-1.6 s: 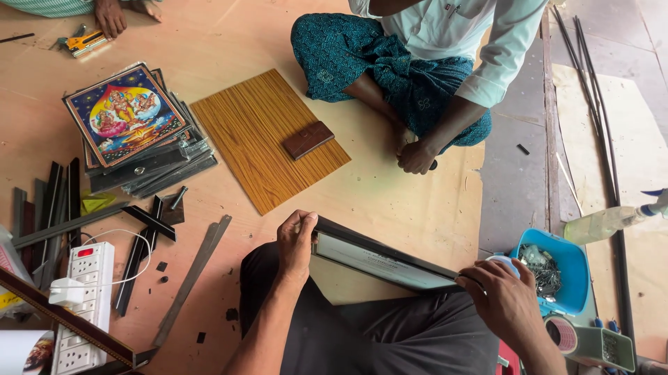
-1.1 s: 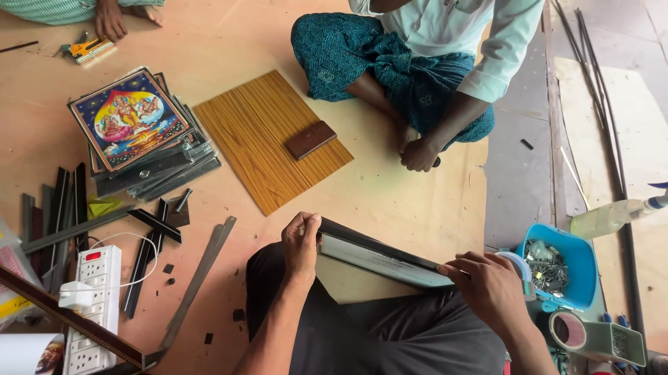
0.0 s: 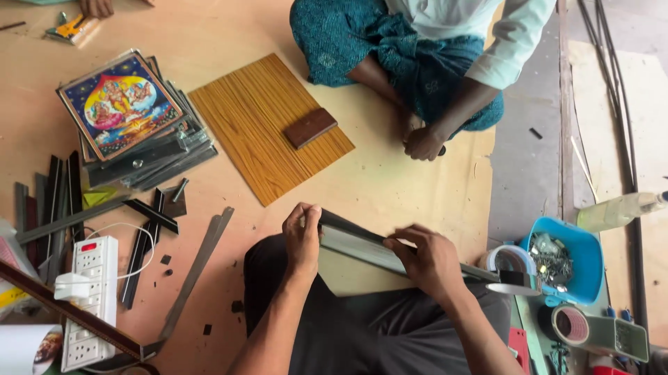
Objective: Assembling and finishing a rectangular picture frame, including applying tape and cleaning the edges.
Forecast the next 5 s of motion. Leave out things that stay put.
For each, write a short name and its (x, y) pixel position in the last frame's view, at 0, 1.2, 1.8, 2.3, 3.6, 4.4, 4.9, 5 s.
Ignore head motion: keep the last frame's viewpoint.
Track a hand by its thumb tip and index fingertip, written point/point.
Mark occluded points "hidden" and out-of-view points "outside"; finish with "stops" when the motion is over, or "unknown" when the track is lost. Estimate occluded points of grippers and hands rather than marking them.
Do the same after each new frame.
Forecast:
black picture frame with certificate: (376, 246) (409, 249) (408, 252) (408, 257) (393, 249) (394, 248) (399, 249) (398, 252)
roll of black tape: (514, 282) (514, 282) (514, 282) (514, 282) (525, 272) (512, 265) (482, 244) (475, 240)
left hand: (316, 206)/(320, 220) (317, 202)/(336, 199) (316, 205)/(333, 189) (314, 205)/(324, 183) (306, 199)/(325, 212) (307, 202)/(316, 219) (397, 242)/(388, 217) (427, 261)/(419, 236)
right hand: (385, 243)/(388, 239) (348, 224)/(345, 218) (336, 221)/(328, 212) (329, 219)/(324, 213) (467, 264)/(475, 249) (478, 270)/(487, 258) (479, 275)/(488, 261) (480, 276)/(488, 262)

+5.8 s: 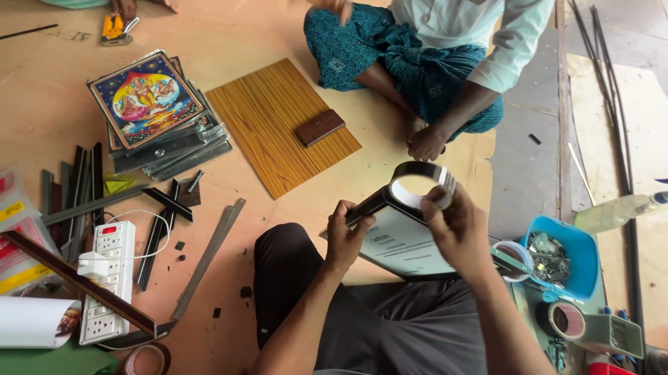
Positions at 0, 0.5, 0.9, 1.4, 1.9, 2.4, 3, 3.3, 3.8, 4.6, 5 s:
black picture frame with certificate: (402, 237) (414, 249) (399, 245) (403, 245) (414, 247) (389, 239) (385, 239) stops
roll of black tape: (422, 185) (345, 201) (349, 199) (347, 194) (338, 196) (434, 234) hidden hidden hidden hidden hidden
left hand: (377, 217)/(364, 214) (346, 210)/(332, 206) (349, 207)/(335, 206) (348, 202)/(336, 202) (344, 202)/(334, 201) (309, 212)/(335, 201) (318, 206)/(338, 202) (336, 201)/(338, 200) (336, 204)/(347, 197) (376, 214)/(314, 187) (332, 200)/(311, 181)
right hand: (425, 204)/(428, 202) (355, 216)/(370, 209) (438, 257)/(466, 217) (462, 258)/(486, 230) (337, 212)/(347, 168) (437, 234)/(433, 219) (428, 244)/(394, 225) (431, 249)/(396, 226) (432, 252)/(397, 225) (432, 249)/(394, 222) (422, 243)/(392, 220)

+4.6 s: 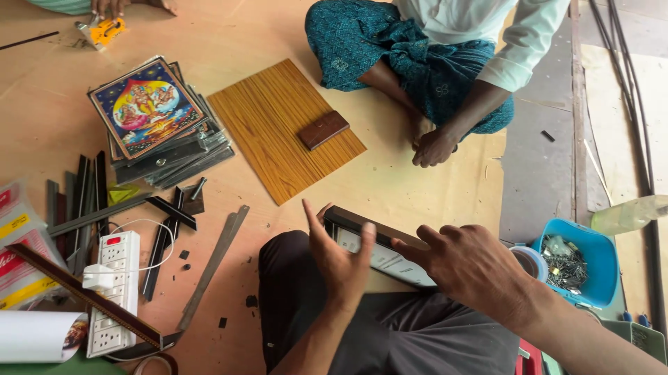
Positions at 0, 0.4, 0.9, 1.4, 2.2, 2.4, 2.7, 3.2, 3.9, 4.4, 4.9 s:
black picture frame with certificate: (384, 250) (379, 249) (386, 257) (388, 255) (409, 255) (411, 252) (408, 251) (408, 251) (410, 248) (399, 246) (402, 249)
roll of black tape: hidden hidden hidden hidden (532, 277) (537, 282) (533, 284) (533, 283) (528, 283) (519, 283) (520, 284)
left hand: (370, 225)/(304, 198) (323, 212)/(301, 191) (372, 241)/(368, 215) (371, 240)/(366, 214) (375, 243)/(369, 221) (374, 242)/(367, 221) (374, 243)/(369, 222) (372, 244)/(372, 226) (438, 277)/(440, 241) (478, 286)/(499, 263) (479, 290)/(506, 270)
right hand: (431, 263)/(389, 234) (420, 257)/(388, 232) (420, 259)/(385, 233) (429, 262)/(408, 236) (503, 283)/(505, 266) (510, 286)/(515, 271) (507, 289)/(508, 279) (505, 290)/(507, 281) (499, 285)/(503, 277) (491, 284)/(502, 265) (491, 283)/(524, 256)

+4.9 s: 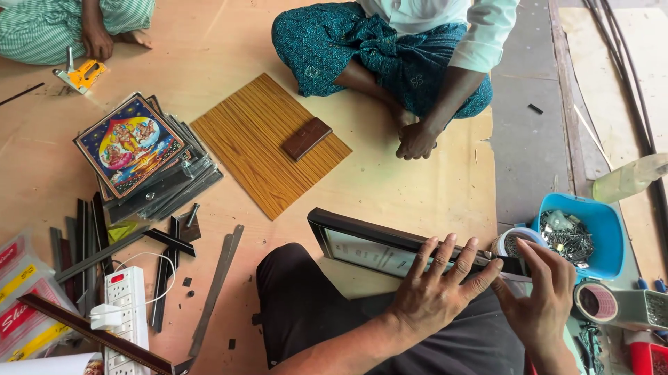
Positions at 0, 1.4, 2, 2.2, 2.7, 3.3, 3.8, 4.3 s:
black picture frame with certificate: (395, 250) (394, 258) (390, 258) (389, 257) (387, 255) (384, 254) (380, 253) (377, 253)
roll of black tape: (516, 274) (507, 290) hidden hidden hidden (500, 278) stops
left hand: (475, 284)/(498, 261) (318, 217)/(322, 223) (318, 215)/(321, 230) (318, 216)/(321, 232) (323, 218)/(326, 233) (319, 220)/(323, 238) stops
right hand: (489, 274)/(518, 244) (484, 280)/(484, 269) (455, 275)/(464, 263) (456, 272)/(465, 261) (446, 265)/(447, 252) (420, 260)/(419, 249) (395, 254)/(395, 243) (381, 250)/(378, 238)

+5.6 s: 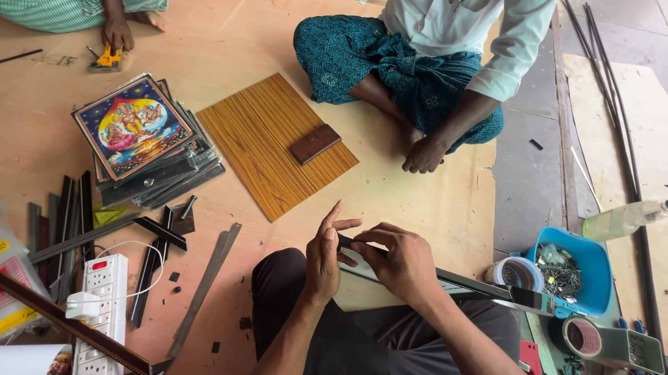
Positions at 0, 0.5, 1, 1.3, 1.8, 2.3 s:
black picture frame with certificate: (417, 273) (422, 276) (427, 280) (423, 277) (393, 267) (405, 269)
roll of black tape: (525, 300) (525, 300) (525, 300) (525, 300) (525, 300) (542, 289)
left hand: (326, 227)/(339, 201) (326, 229)/(337, 200) (328, 228)/(345, 237) (322, 221)/(340, 235) (321, 216)/(341, 230) (320, 216)/(341, 229)
right hand: (356, 248)/(358, 242) (350, 249)/(341, 235) (345, 247)/(356, 238) (352, 253)/(338, 222) (394, 257)/(395, 233) (471, 281)/(486, 263)

